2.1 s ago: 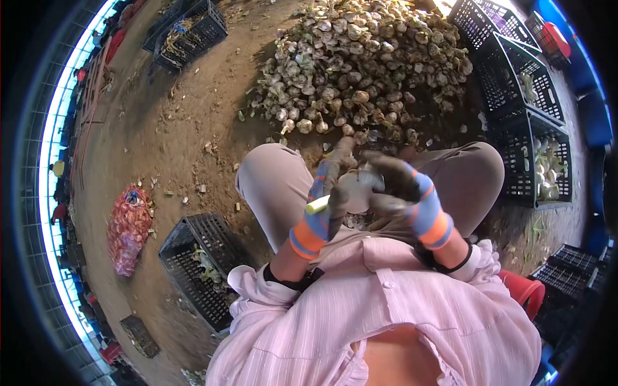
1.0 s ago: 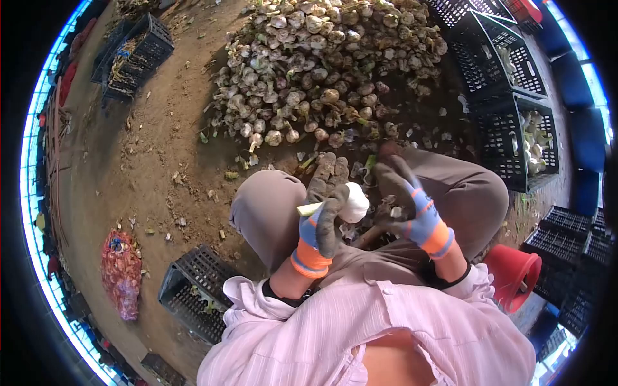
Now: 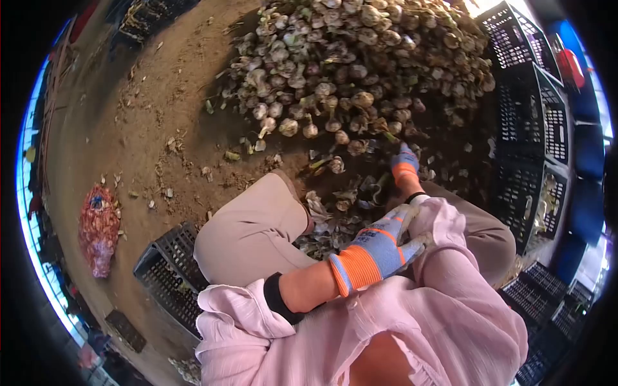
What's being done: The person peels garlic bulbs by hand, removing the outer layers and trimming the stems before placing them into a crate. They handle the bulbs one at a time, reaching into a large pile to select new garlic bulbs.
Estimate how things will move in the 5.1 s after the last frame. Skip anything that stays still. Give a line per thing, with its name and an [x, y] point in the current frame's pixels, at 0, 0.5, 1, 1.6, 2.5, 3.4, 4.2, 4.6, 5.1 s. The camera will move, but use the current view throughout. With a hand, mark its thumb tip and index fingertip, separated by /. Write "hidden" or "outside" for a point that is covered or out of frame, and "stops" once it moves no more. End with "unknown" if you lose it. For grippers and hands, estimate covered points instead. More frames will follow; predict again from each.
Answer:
pink-streaked garlic bulb with green stem: hidden [433, 258] [433, 326] [421, 327] [412, 350] [445, 339] [428, 342] [431, 353] [421, 357]
left hand: [422, 240]/[415, 211] [430, 271]/[460, 244] [435, 343]/[438, 293] [413, 336]/[427, 313] [409, 363]/[418, 313] [442, 346]/[459, 301] [428, 342]/[436, 312] [426, 356]/[443, 323] [420, 359]/[438, 332]
right hand: [396, 154]/[401, 146] [468, 232]/[456, 236] [456, 327]/[456, 315] [454, 359]/[445, 332] [433, 360]/[447, 346] [498, 329]/[488, 324] [441, 350]/[453, 324] [447, 362]/[457, 336] [449, 356]/[449, 338]

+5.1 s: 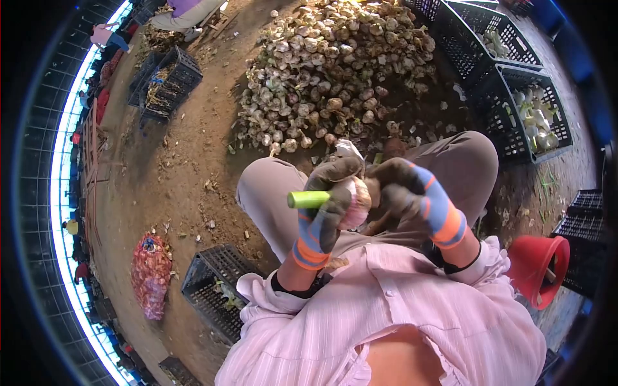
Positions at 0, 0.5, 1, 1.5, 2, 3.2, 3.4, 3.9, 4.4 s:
pink-streaked garlic bulb with green stem: [351, 202] [344, 194] [330, 205] [404, 164] hidden hidden hidden hidden hidden
large white garlic bulb with long green stem: hidden hidden hidden hidden hidden [328, 148] [351, 179] [354, 205] [363, 192]
left hand: [338, 192]/[348, 166] [337, 186]/[337, 167] [314, 202]/[313, 133] [348, 230]/[344, 189] [345, 190]/[349, 177] [342, 166]/[311, 110] [359, 194]/[335, 143] [390, 231]/[352, 174] [350, 185]/[368, 175]
right hand: [382, 193]/[376, 178] [368, 206]/[373, 191] [364, 189]/[363, 176] [410, 170]/[404, 142] [402, 73]/[400, 67] [365, 119]/[354, 123] [370, 156]/[358, 155] [388, 201]/[378, 180] [405, 177]/[401, 158]

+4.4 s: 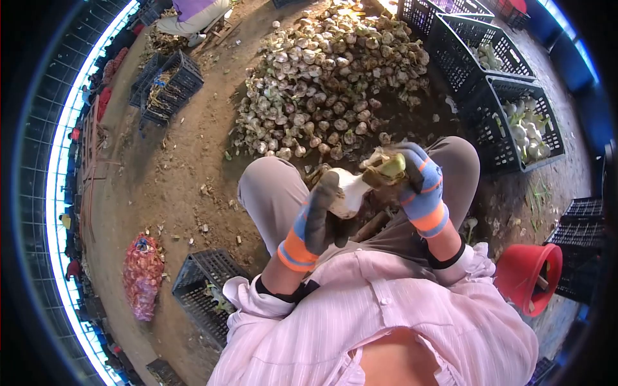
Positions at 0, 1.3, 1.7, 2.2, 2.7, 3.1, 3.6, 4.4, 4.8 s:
large white garlic bulb with long green stem: [346, 192] [335, 195] [345, 156] [328, 187] [321, 199] [327, 206] [323, 199] stops
left hand: [333, 185]/[353, 178] [339, 210]/[344, 174] [353, 191]/[328, 149] [308, 172]/[320, 155] [308, 188]/[313, 172] [337, 220]/[327, 185] [310, 188]/[312, 177] [316, 192]/[313, 178] [324, 202]/[315, 180]
right hand: [386, 179]/[382, 161] [370, 182]/[355, 165] [374, 169]/[370, 157] [360, 178]/[361, 152] [354, 184]/[351, 178] [340, 201]/[336, 192] [352, 192]/[347, 182] [356, 190]/[354, 181] [343, 205]/[344, 197]

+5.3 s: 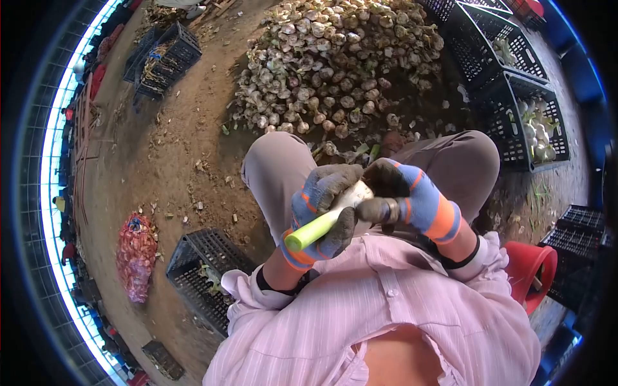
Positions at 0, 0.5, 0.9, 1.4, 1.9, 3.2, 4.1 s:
large white garlic bulb with long green stem: [353, 198] [347, 203] [346, 186] [336, 186] [326, 181] hidden hidden
left hand: [353, 210]/[350, 173] [344, 222]/[340, 174] [334, 206]/[327, 157] [298, 172]/[329, 149] [298, 156]/[338, 149] [327, 109]/[333, 100] [368, 153]/[345, 102]
right hand: [371, 195]/[368, 188] [373, 187]/[368, 183] [375, 207]/[377, 188] [378, 185]/[369, 161] [356, 193]/[358, 148] [392, 68]/[390, 63] [380, 98]/[368, 105]

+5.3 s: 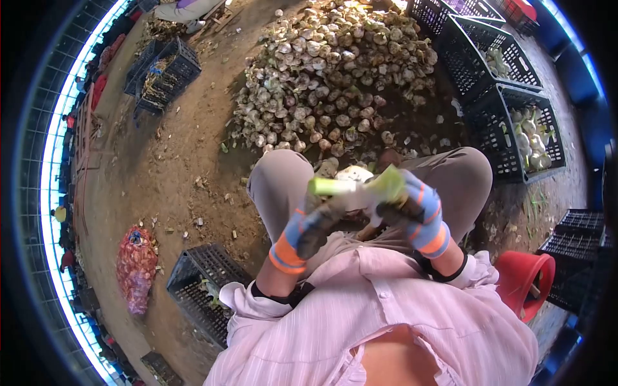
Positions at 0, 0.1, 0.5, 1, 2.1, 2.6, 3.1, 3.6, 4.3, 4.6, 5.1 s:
white garlic bulb with short green stem: [353, 185] [350, 191] [352, 202] [344, 201] [344, 212] [344, 209] [327, 204] [433, 156] hidden hidden hidden
pale pink garlic bulb with green stem: hidden hidden hidden hidden hidden hidden hidden hidden hidden [349, 100] [346, 153]
white and green garlic peel: [385, 186] [374, 208] [425, 107] [411, 125] stops
left hand: [331, 189]/[347, 170] [323, 178]/[346, 165] [335, 182]/[351, 173] [350, 198]/[345, 178] [335, 196]/[341, 186] [339, 197]/[336, 186] [293, 182]/[314, 147] [387, 166]/[381, 132] [315, 135]/[312, 138] [315, 132]/[302, 104] [357, 171]/[337, 126]
right hand: [385, 214]/[381, 196] [383, 221]/[382, 196] [402, 174]/[395, 159] [362, 218]/[367, 200] [374, 199]/[364, 195] [374, 204]/[369, 191] [409, 171]/[407, 156] [461, 154]/[437, 141] [360, 93]/[365, 89] [354, 90]/[354, 90] [354, 122]/[343, 132]

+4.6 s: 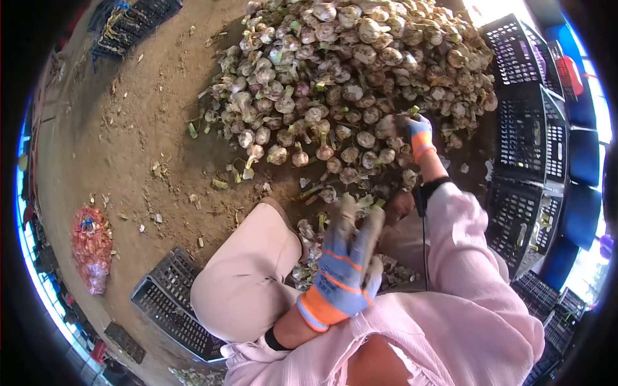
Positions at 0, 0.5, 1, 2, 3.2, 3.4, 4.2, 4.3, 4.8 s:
pale pink garlic bulb with green stem: [390, 126] [421, 335] [420, 377] [408, 382] [408, 377] outside [426, 348] [459, 334] hidden
left hand: [381, 261]/[378, 212] [414, 329]/[433, 321] outside/[439, 357] outside/[417, 358] [414, 382]/[417, 345] outside/[417, 360] [409, 347]/[425, 325] [432, 347]/[441, 310] [418, 334]/[413, 330]
right hand: [403, 118]/[401, 115] [455, 325]/[431, 314] [438, 362]/[451, 362] [471, 335]/[481, 316] [422, 378]/[429, 380] [454, 363]/[459, 347] [428, 368]/[463, 335] [460, 351]/[473, 313] [416, 166]/[413, 154]

